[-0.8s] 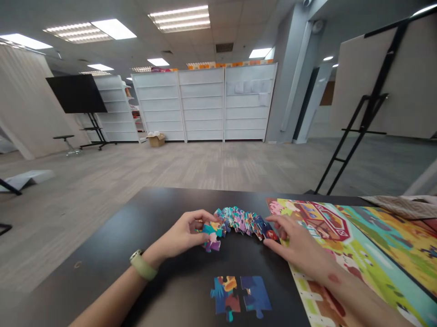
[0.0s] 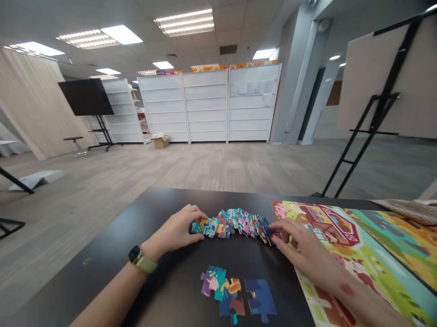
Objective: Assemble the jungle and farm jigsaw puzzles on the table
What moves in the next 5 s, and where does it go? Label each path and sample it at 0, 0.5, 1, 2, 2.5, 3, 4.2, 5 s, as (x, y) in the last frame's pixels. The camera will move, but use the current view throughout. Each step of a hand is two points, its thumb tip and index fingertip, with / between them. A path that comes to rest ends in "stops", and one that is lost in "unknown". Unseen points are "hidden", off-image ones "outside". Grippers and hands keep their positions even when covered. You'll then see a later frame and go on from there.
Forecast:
teal puzzle piece with yellow leaves: (199, 227) (197, 225) (200, 220) (202, 217) (190, 224) (187, 220) hidden (179, 234)
light blue puzzle piece with dark spots: hidden hidden hidden hidden hidden hidden (255, 249) (260, 240)
light blue leafy puzzle piece: hidden hidden hidden hidden (206, 227) (206, 227) (206, 227) (242, 226)
left hand: (202, 239)/(209, 223) (201, 238)/(205, 219) (204, 232)/(205, 210) (207, 221)/(201, 211) (194, 227)/(198, 217) (200, 222)/(195, 219) (200, 234)/(201, 220) (244, 240)/(245, 219)
right hand: (274, 234)/(268, 232) (273, 235)/(267, 234) (274, 236)/(268, 235) (272, 240)/(268, 218) (270, 242)/(264, 226) (268, 243)/(263, 226) (258, 254)/(253, 242) (264, 247)/(258, 233)

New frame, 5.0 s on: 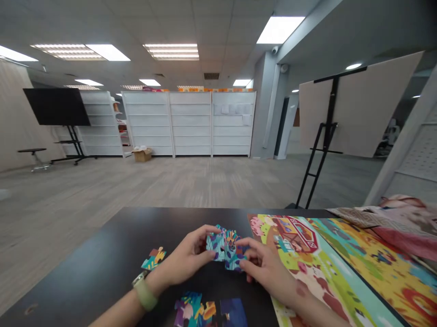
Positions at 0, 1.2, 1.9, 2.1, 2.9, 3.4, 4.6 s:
light blue puzzle piece with dark spots: (234, 256) (236, 255) (233, 255) (232, 255) (232, 257) (232, 256) outside
light blue leafy puzzle piece: (216, 243) (215, 251) (216, 255) (216, 255) (216, 255) (216, 255) (125, 325)
left hand: (218, 257)/(220, 236) (220, 261)/(216, 241) (220, 264)/(220, 242) (220, 263)/(220, 242) (222, 258)/(220, 244) (222, 259)/(220, 245) outside/(141, 293)
right hand: (236, 262)/(233, 249) (241, 247)/(237, 237) (234, 254)/(243, 249) (234, 255)/(243, 250) (231, 257)/(243, 254) (231, 258)/(243, 256) (247, 242)/(248, 241)

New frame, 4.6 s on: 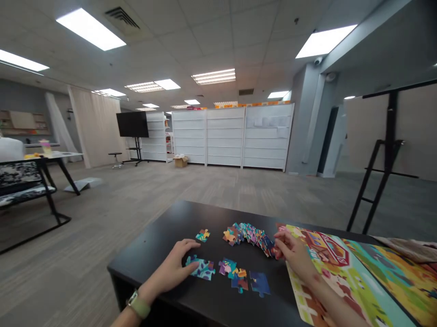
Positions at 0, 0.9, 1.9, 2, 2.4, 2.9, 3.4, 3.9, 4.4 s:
purple and teal puzzle piece: (227, 267) (227, 267) (235, 264) (233, 262) (224, 260) (226, 256) (226, 262) (228, 260) (229, 264)
teal puzzle piece with yellow leaves: (203, 235) (203, 235) (203, 235) (203, 235) (203, 235) (209, 246) (216, 257) (216, 257) (216, 261)
light blue puzzle piece with dark spots: (206, 270) (204, 274) (202, 275) (201, 272) (198, 264) (198, 269) (198, 269) (197, 264) (200, 261)
light blue leafy puzzle piece: (193, 264) (195, 267) (192, 272) (192, 270) (191, 271) (190, 273) (189, 267) (187, 261) (191, 259)
left hand: (194, 266)/(202, 249) (200, 282)/(199, 272) (193, 283)/(197, 276) (194, 284)/(199, 275) (196, 252)/(199, 251) (208, 247)/(217, 243) (201, 260)/(215, 240) (194, 268)/(203, 247) (197, 268)/(206, 248)
right hand: (275, 238)/(276, 239) (246, 310)/(240, 281) (234, 264)/(241, 251) (231, 266)/(234, 257) (230, 262)/(227, 253) (236, 267)/(226, 257) (234, 271)/(222, 263) (226, 272)/(221, 256) (226, 269)/(217, 263)

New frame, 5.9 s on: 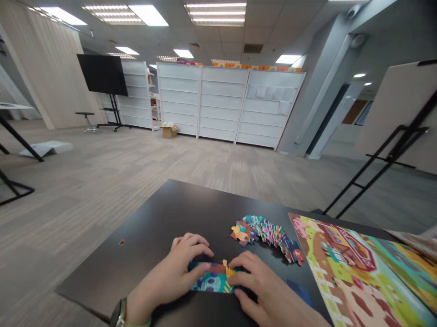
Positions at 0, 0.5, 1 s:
purple and teal puzzle piece: hidden (250, 288) (248, 297)
teal puzzle piece with yellow leaves: (227, 278) (237, 285) (234, 295)
left hand: (208, 265)/(213, 259) (252, 316)/(250, 290) outside/(248, 299)
right hand: (241, 292)/(225, 288) (289, 238)/(279, 220) (284, 313)/(277, 293)

